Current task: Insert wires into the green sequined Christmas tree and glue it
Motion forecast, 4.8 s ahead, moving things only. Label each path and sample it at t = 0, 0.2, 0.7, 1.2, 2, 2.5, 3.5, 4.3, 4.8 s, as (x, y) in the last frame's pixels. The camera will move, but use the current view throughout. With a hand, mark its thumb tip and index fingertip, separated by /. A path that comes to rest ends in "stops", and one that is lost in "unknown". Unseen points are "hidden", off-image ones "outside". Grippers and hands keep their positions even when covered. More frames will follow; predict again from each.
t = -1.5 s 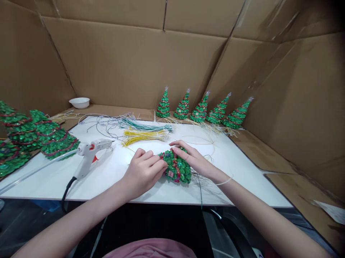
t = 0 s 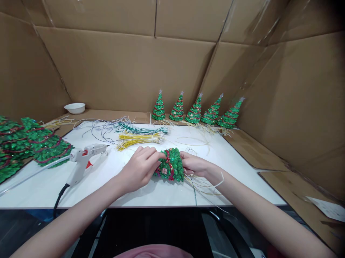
green sequined Christmas tree: (168, 165) (167, 165) (167, 165) (168, 165) (168, 164) (174, 166) (175, 169) (170, 165) (167, 165)
thin yellow wire: (164, 161) (165, 161) (167, 159) hidden hidden hidden hidden hidden (156, 162)
left hand: (158, 162)/(164, 162) (155, 160)/(162, 161) (157, 158)/(165, 163) (170, 175)/(173, 152) (159, 158)/(158, 165) (178, 175)/(185, 155) (178, 176)/(184, 157) (166, 163)/(168, 150) (150, 159)/(150, 163)
right hand: (178, 168)/(178, 168) (178, 168)/(178, 167) (176, 169)/(177, 166) (175, 170)/(169, 165) (180, 168)/(178, 166) (181, 168)/(174, 164) (184, 164)/(188, 168) (187, 163)/(187, 165) (184, 166)/(185, 169)

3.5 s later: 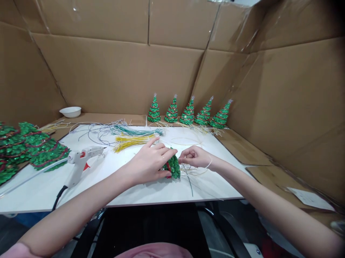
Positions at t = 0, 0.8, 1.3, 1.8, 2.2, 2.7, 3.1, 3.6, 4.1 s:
green sequined Christmas tree: (169, 166) (164, 163) stops
left hand: (172, 173)/(177, 155) (161, 161)/(162, 149) (146, 158)/(146, 162) (158, 160)/(154, 166) (154, 162)/(159, 158) (155, 158)/(155, 161) (156, 161)/(158, 164) (156, 158)/(151, 162) (158, 160)/(149, 167)
right hand: (178, 162)/(182, 166) (180, 161)/(180, 164) (178, 164)/(179, 167) (180, 165)/(178, 167) (182, 167)/(176, 168) (178, 164)/(175, 168) (179, 167)/(176, 168) (181, 166)/(175, 168) (175, 167)/(169, 168)

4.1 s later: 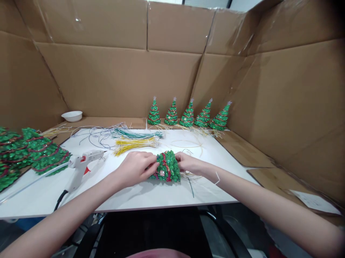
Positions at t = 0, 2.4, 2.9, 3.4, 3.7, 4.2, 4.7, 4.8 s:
left hand: (157, 163)/(148, 171) (152, 164)/(151, 167) (151, 165)/(151, 166) (150, 167)/(144, 173) (150, 166)/(146, 173) (155, 167)/(146, 172) (151, 162)/(153, 164) (152, 163)/(152, 167)

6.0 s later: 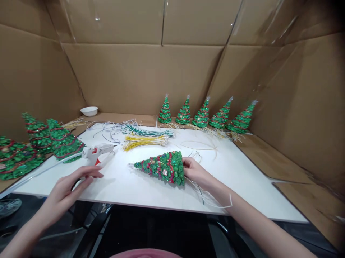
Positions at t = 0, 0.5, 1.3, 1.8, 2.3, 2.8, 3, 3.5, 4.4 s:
white hot glue gun: (92, 156) (92, 156) (113, 184) (124, 187) stops
left hand: (93, 178)/(100, 171) (101, 164)/(90, 167) (117, 188)/(113, 193) (119, 191)/(122, 190) (113, 192)/(119, 191) (113, 192)/(118, 192) (114, 192)/(118, 192) (114, 193)/(117, 193) (116, 191)/(119, 193)
right hand: (171, 168)/(167, 168) (171, 169)/(166, 168) (163, 170)/(159, 168) stops

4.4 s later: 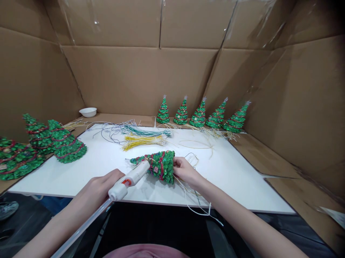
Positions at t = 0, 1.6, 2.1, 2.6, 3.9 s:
white hot glue gun: (126, 183) (106, 175) (91, 152) (91, 154) (92, 155)
left hand: (117, 188)/(120, 189) (109, 178)/(109, 177) (101, 156)/(97, 157) (100, 158)/(91, 165) (155, 172)/(154, 146)
right hand: (162, 168)/(158, 165) (162, 168)/(158, 165) (169, 167)/(170, 168) (167, 166)/(167, 168) (162, 165)/(160, 165)

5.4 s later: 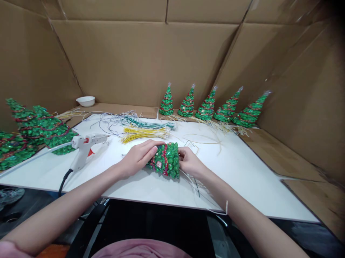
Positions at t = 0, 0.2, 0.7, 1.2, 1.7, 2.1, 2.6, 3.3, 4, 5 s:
right hand: (166, 163)/(165, 162) (168, 164)/(167, 162) (172, 163)/(168, 163) (170, 163)/(171, 163) (179, 162)/(176, 167) (178, 158)/(169, 156) (180, 159)/(169, 154) (181, 158)/(171, 156) stops

